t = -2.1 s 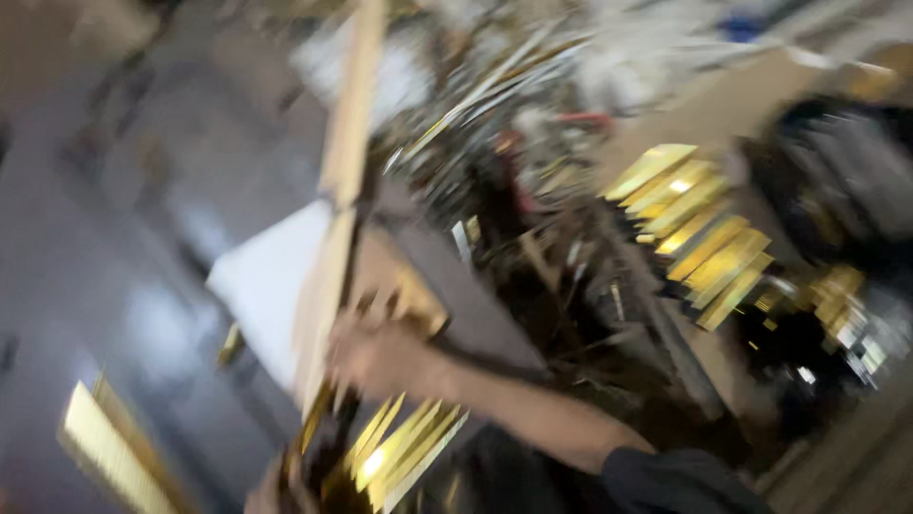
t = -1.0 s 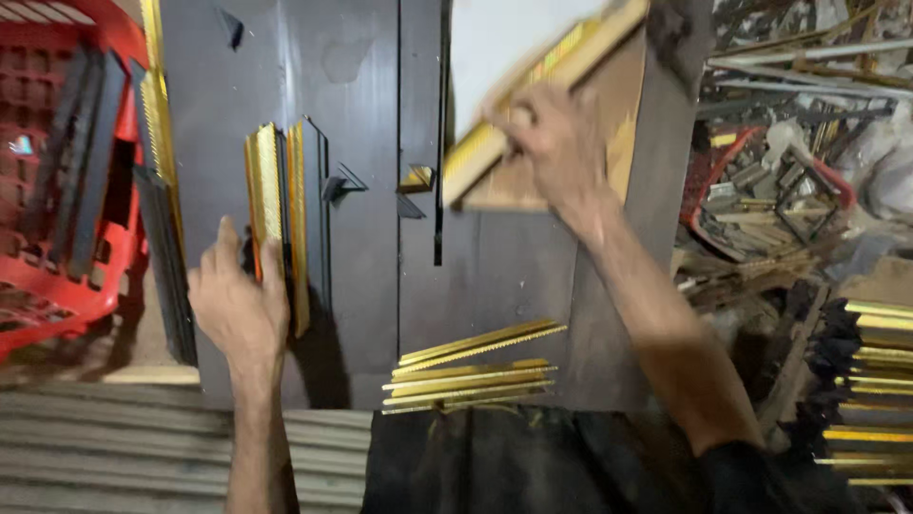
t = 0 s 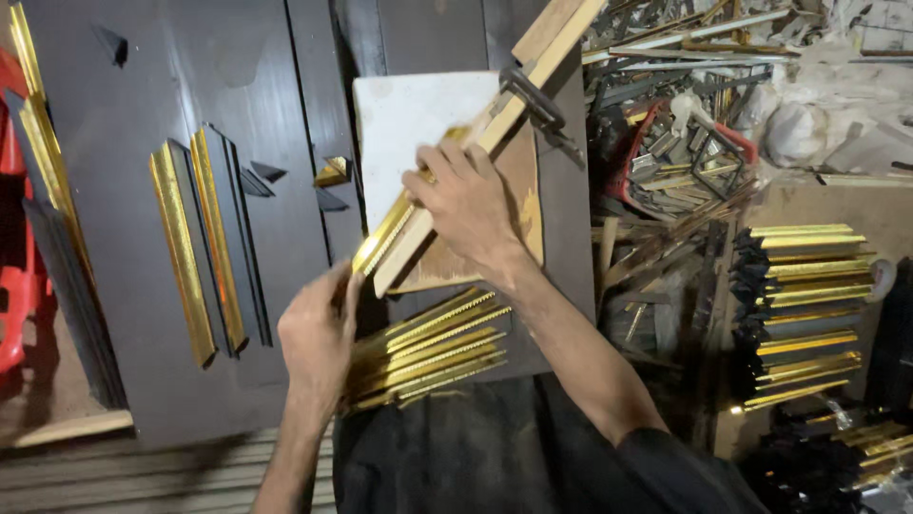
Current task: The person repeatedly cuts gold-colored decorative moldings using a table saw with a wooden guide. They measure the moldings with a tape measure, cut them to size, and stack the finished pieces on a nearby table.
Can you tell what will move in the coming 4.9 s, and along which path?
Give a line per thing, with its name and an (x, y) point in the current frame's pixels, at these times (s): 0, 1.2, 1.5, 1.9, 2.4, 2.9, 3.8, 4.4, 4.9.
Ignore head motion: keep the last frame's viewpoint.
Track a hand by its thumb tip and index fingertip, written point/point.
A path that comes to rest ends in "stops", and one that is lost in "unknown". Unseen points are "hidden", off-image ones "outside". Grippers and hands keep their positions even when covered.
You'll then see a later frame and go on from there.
wooden miter sled with clamped guide: (449, 183) (428, 174) (442, 181) (448, 179) (450, 118) (455, 181) stops
gold molding strip: (409, 203) (416, 192) (413, 338) (408, 310) (408, 310) (408, 310) hidden hidden hidden
gold molding strip: (183, 254) hidden hidden (413, 212) (422, 121) (428, 198) (393, 312) (409, 306) (409, 306)
gold molding strip: (204, 250) (204, 250) (204, 250) (204, 250) (204, 250) (207, 234) (231, 228) (228, 255) (414, 246)
right hand: (415, 194)/(406, 183) (383, 249)/(373, 216) (398, 315)/(388, 288) (417, 193)/(413, 184) (420, 153)/(389, 142) (448, 224)/(422, 196) (417, 313)/(410, 291) (413, 321)/(406, 298) (383, 271)/(381, 250)

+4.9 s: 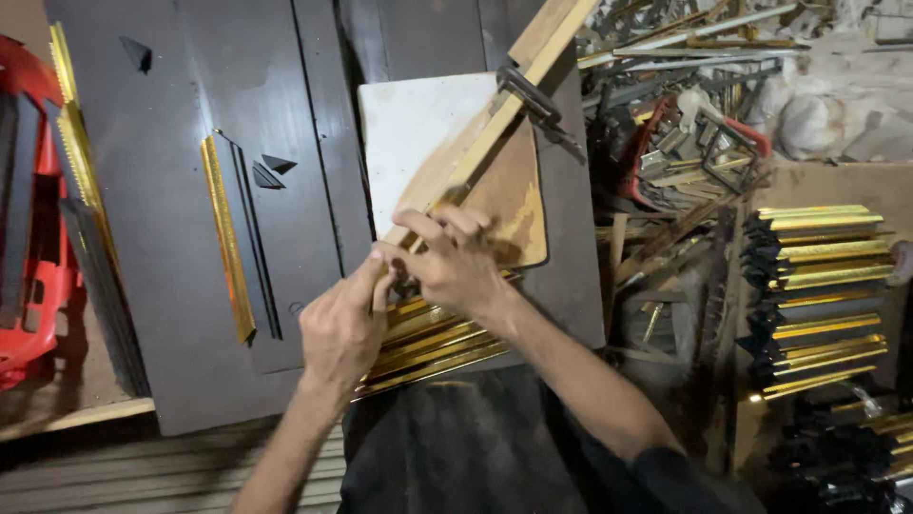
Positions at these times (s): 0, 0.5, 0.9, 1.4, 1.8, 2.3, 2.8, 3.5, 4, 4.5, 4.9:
wooden miter sled with clamped guide: (454, 174) (450, 177) (443, 77) (453, 176) (454, 176) (451, 178) (443, 78) (439, 175) stops
gold molding strip: (417, 240) (433, 191) (412, 85) (439, 183) (417, 302) (417, 302) (417, 302) (417, 302) hidden hidden hidden
gold molding strip: (228, 240) (228, 240) (228, 240) (214, 213) (397, 245) (437, 193) (416, 87) (412, 213) (364, 309) (335, 301) (262, 290)
red plastic basket: (28, 214) (28, 214) (28, 214) (28, 214) (28, 214) (28, 214) (28, 214) (28, 214) (28, 214) outside outside
left hand: (387, 271)/(367, 239) (379, 268)/(370, 250) (251, 222)/(230, 212) (205, 252)/(195, 254) (367, 288)/(336, 265) (388, 260)/(377, 250) (258, 242)/(250, 237) (265, 285)/(245, 261) (230, 337)/(187, 324) outside outside
right hand: (387, 267)/(385, 246) (437, 238)/(415, 204) (414, 125)/(393, 106) (438, 225)/(421, 210) (407, 292)/(393, 269) (443, 243)/(416, 208) (420, 119)/(393, 101) (434, 233)/(418, 207) (385, 299)/(366, 284) (299, 314)/(289, 298) (229, 328)/(220, 292)

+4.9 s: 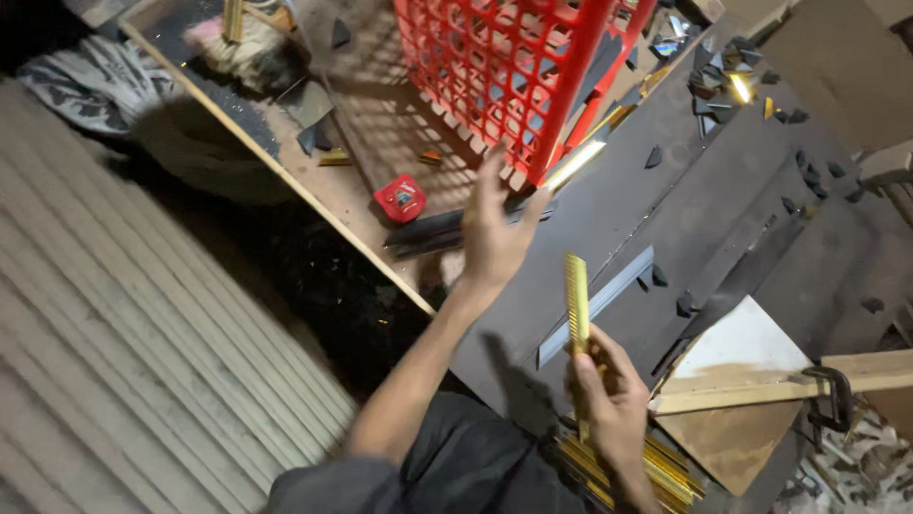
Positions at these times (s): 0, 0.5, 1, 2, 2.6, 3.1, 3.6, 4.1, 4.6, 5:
gold molding strip: (579, 343) (337, 311) (293, 314) (393, 342) (376, 340) (365, 340) (387, 343) (388, 346) (397, 350) (381, 346)
red tape measure: (401, 198) (394, 195) (444, 252) (634, 469) (635, 486) (638, 495) (634, 494) (636, 499) (635, 510) (634, 506)
left hand: (539, 198)/(500, 154) (242, 299)/(306, 290) (171, 336)/(197, 276) (285, 286)/(301, 304) (250, 276)/(285, 292) (243, 276)/(277, 284) (296, 292)/(318, 297) (292, 303)/(320, 298) (326, 315)/(329, 297) (292, 302)/(304, 303)
right hand: (577, 356)/(580, 327) (378, 201)/(398, 166) (429, 267)/(421, 221) (595, 470)/(594, 438) (597, 477)/(597, 443) (600, 483)/(598, 449) (601, 484)/(598, 453) (603, 492)/(600, 452) (601, 499)/(598, 463) (601, 498)/(597, 459)

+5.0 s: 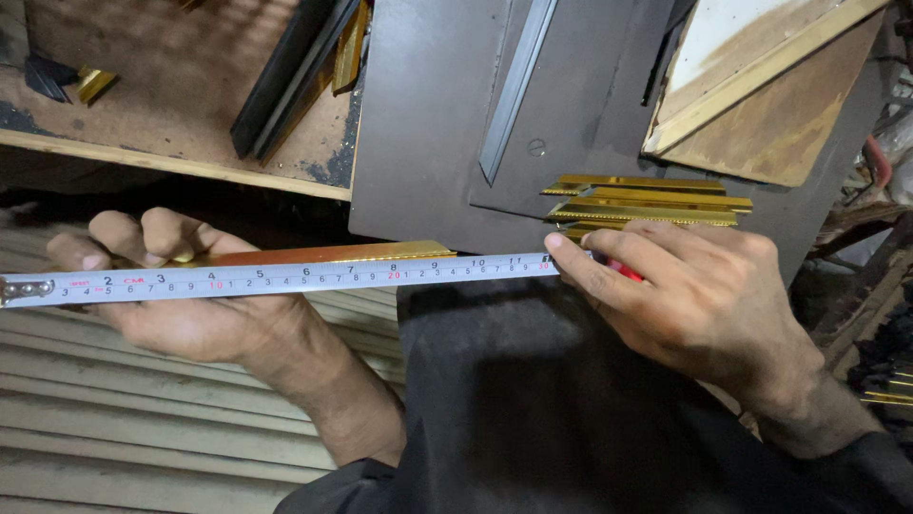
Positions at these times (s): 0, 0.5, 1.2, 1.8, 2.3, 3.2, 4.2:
left hand: (98, 285)/(131, 271) (144, 296)/(149, 260) (121, 288)/(122, 257) (192, 264)/(164, 244) (86, 271)/(123, 267) (83, 279)/(125, 273) (196, 268)/(167, 248)

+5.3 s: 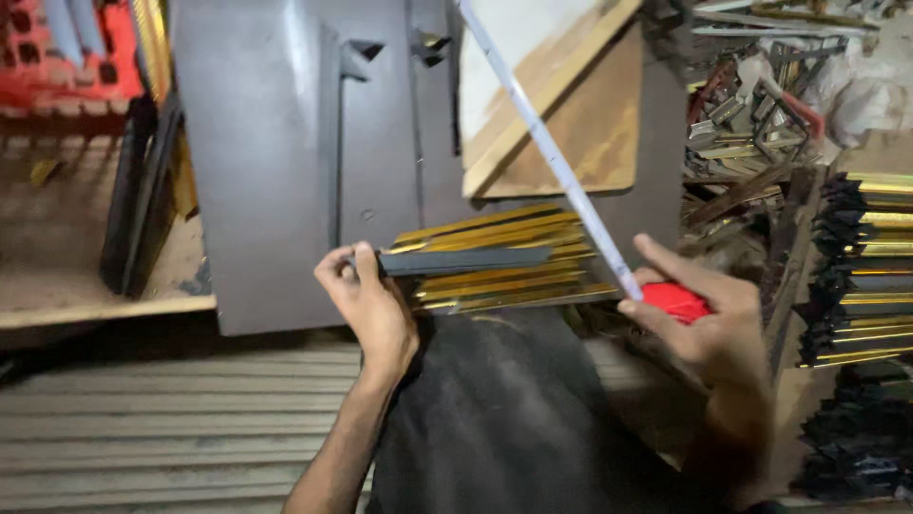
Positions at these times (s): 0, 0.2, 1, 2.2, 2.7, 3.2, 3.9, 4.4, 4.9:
gold molding strip: (454, 261) (481, 262) (491, 255) stops
red tape measure: (673, 303) (667, 300) (280, 311) (25, 281) stops
bunch of gold and black moldings: (150, 171) (150, 171) (150, 171) (154, 124) (159, 81) (82, 70) (151, 134) (311, 138) (310, 154)
left hand: (364, 248)/(355, 249) (410, 257)/(380, 251) (208, 301)/(240, 294) (147, 178)/(120, 188) (215, 90)/(128, 63) (156, 100)/(142, 99) (199, 108)/(136, 91) (340, 127)/(254, 93) (158, 0)/(139, 26)
right hand: (627, 308)/(647, 240) (621, 303)/(630, 250) (443, 345)/(391, 290) (506, 265)/(490, 224) (502, 261)/(487, 223) (520, 256)/(510, 216) (516, 266)/(503, 226) (527, 257)/(516, 218) (535, 244)/(526, 204)

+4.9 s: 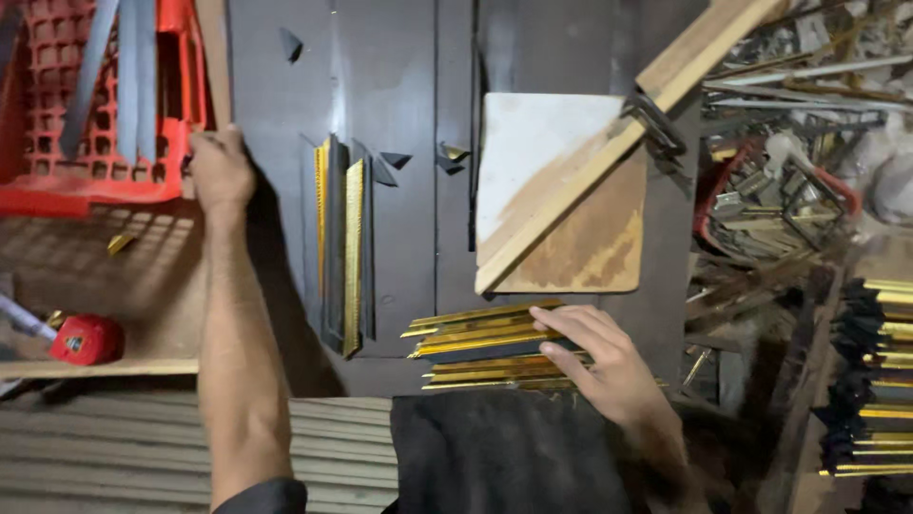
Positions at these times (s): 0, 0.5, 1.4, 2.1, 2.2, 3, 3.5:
wooden miter sled with clamped guide: (562, 193) (562, 193) (558, 193) (571, 113) (565, 152) (571, 199) (559, 195)
gold molding strip: (214, 71) (303, 264) (533, 203) (545, 109) (541, 159) (522, 265) (510, 331)
gold molding strip: hidden hidden (312, 235) (313, 233) (319, 234) (402, 315) (537, 203)
left hand: (231, 104)/(213, 122) (417, 301)/(433, 291) (472, 264)/(463, 255) (319, 245)/(293, 240) (319, 246)/(299, 242) (440, 307)/(444, 300) (471, 271)/(460, 256)
right hand: (542, 347)/(535, 308) (513, 333)/(508, 293) (536, 242)/(507, 224) (537, 133)/(504, 123) (532, 189)/(510, 166) (482, 295)/(468, 283) (537, 254)/(519, 219)

